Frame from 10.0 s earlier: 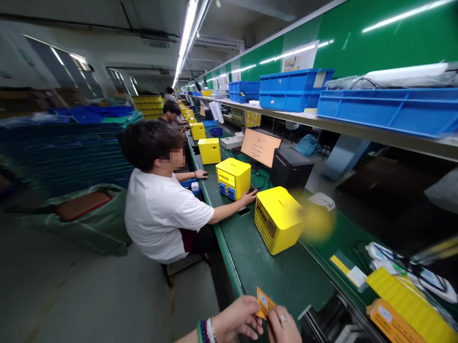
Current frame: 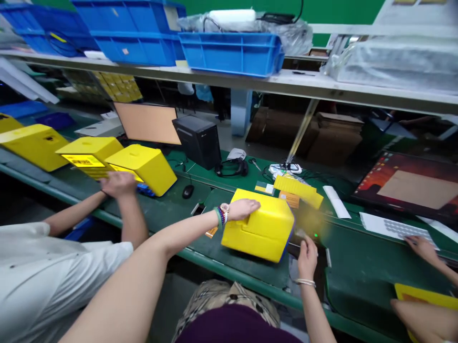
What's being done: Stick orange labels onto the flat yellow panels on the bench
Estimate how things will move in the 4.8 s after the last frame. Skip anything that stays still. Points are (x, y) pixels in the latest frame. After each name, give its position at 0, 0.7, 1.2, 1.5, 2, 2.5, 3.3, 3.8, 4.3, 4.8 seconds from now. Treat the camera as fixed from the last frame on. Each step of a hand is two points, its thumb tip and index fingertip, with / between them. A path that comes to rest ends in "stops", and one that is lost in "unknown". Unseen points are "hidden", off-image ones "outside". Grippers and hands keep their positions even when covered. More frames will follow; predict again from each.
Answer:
yellow box with blue base: (258, 226) (256, 224) (253, 220) (246, 220) (241, 220) (233, 217) stops
orange label: (212, 232) (212, 232) (212, 232) (210, 219) (210, 221) (203, 209) (194, 198) (192, 198) (196, 200) (237, 198)
left hand: (249, 210)/(257, 207) (252, 217)/(248, 204) (305, 241)/(311, 245) (211, 213)/(210, 211) (209, 224)/(207, 221) (200, 204)/(210, 209) (204, 207)/(207, 211) (204, 209)/(207, 212) (206, 212)/(209, 215) (198, 224)/(199, 228)
right hand: (302, 240)/(302, 234) (271, 232)/(275, 223) (276, 239)/(278, 231) (256, 244)/(257, 234) (257, 243)/(256, 233) (210, 220)/(200, 215) (207, 211)/(208, 211) (207, 214)/(206, 212) (211, 211)/(211, 213) (258, 207)/(261, 208)

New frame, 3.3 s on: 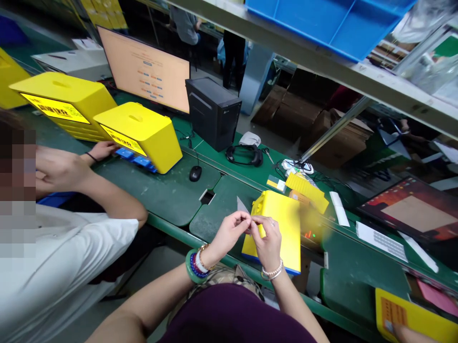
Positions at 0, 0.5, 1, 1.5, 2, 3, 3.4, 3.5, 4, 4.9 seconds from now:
yellow box with blue base: (278, 229) (278, 229) (278, 229) (278, 229) (278, 229) (271, 231) stops
orange label: (244, 209) (242, 208) (245, 211) (285, 211) (254, 220) (307, 241) (297, 230) (292, 223) (284, 209) (283, 208)
left hand: (254, 220)/(253, 223) (252, 221)/(252, 223) (252, 224)/(252, 225) (212, 216)/(212, 220) (245, 216)/(255, 216) unknown
right hand: (253, 223)/(251, 221) (253, 226)/(250, 222) (256, 222)/(253, 223) (300, 221)/(299, 221) (248, 237)/(244, 230) (304, 250)/(300, 244) (300, 241)/(298, 234) (298, 234)/(298, 231) (290, 217)/(292, 219) (289, 217)/(291, 218)

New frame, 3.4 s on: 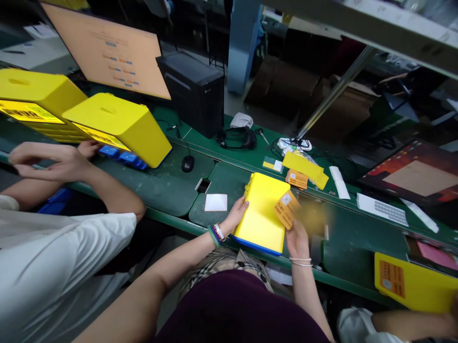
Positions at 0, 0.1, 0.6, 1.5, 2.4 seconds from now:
orange label: (288, 209) (283, 202) (272, 190) stops
right hand: (293, 218)/(292, 211) (291, 212)/(292, 208) (282, 196)/(285, 198) stops

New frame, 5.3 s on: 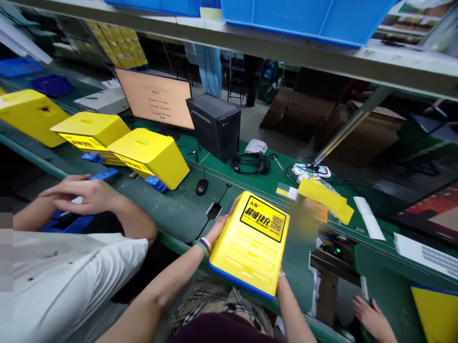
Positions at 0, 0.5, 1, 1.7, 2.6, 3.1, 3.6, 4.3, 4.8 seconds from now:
yellow box with blue base: (250, 243) (281, 253) stops
orange label: hidden hidden hidden (325, 205) (318, 207) (297, 207) (284, 231) (252, 227) (267, 224)
right hand: (343, 291)/(340, 271) (304, 266)/(320, 258) (300, 264)/(314, 253) (320, 207)/(313, 208) (312, 212)/(311, 212) (310, 217)/(304, 216) (290, 243)/(281, 239) (258, 245)/(255, 243) (284, 227)/(284, 228)

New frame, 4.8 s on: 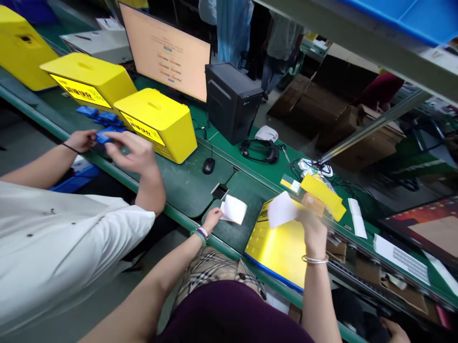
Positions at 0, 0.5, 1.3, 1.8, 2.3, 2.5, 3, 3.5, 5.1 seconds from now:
orange label: (283, 210) (285, 217) (291, 226) (308, 219) (302, 217) stops
left hand: (229, 205)/(226, 211) (229, 190)/(232, 191) (284, 232)/(286, 221) (252, 175)/(255, 179) (290, 206)/(287, 211) (289, 208)/(286, 213) (289, 208)/(286, 213) (288, 208)/(285, 212) (236, 170)/(239, 172)
right hand: (301, 214)/(298, 216) (291, 232)/(290, 230) (310, 239)/(306, 239) (321, 230)/(316, 232) (315, 227)/(311, 229) stops

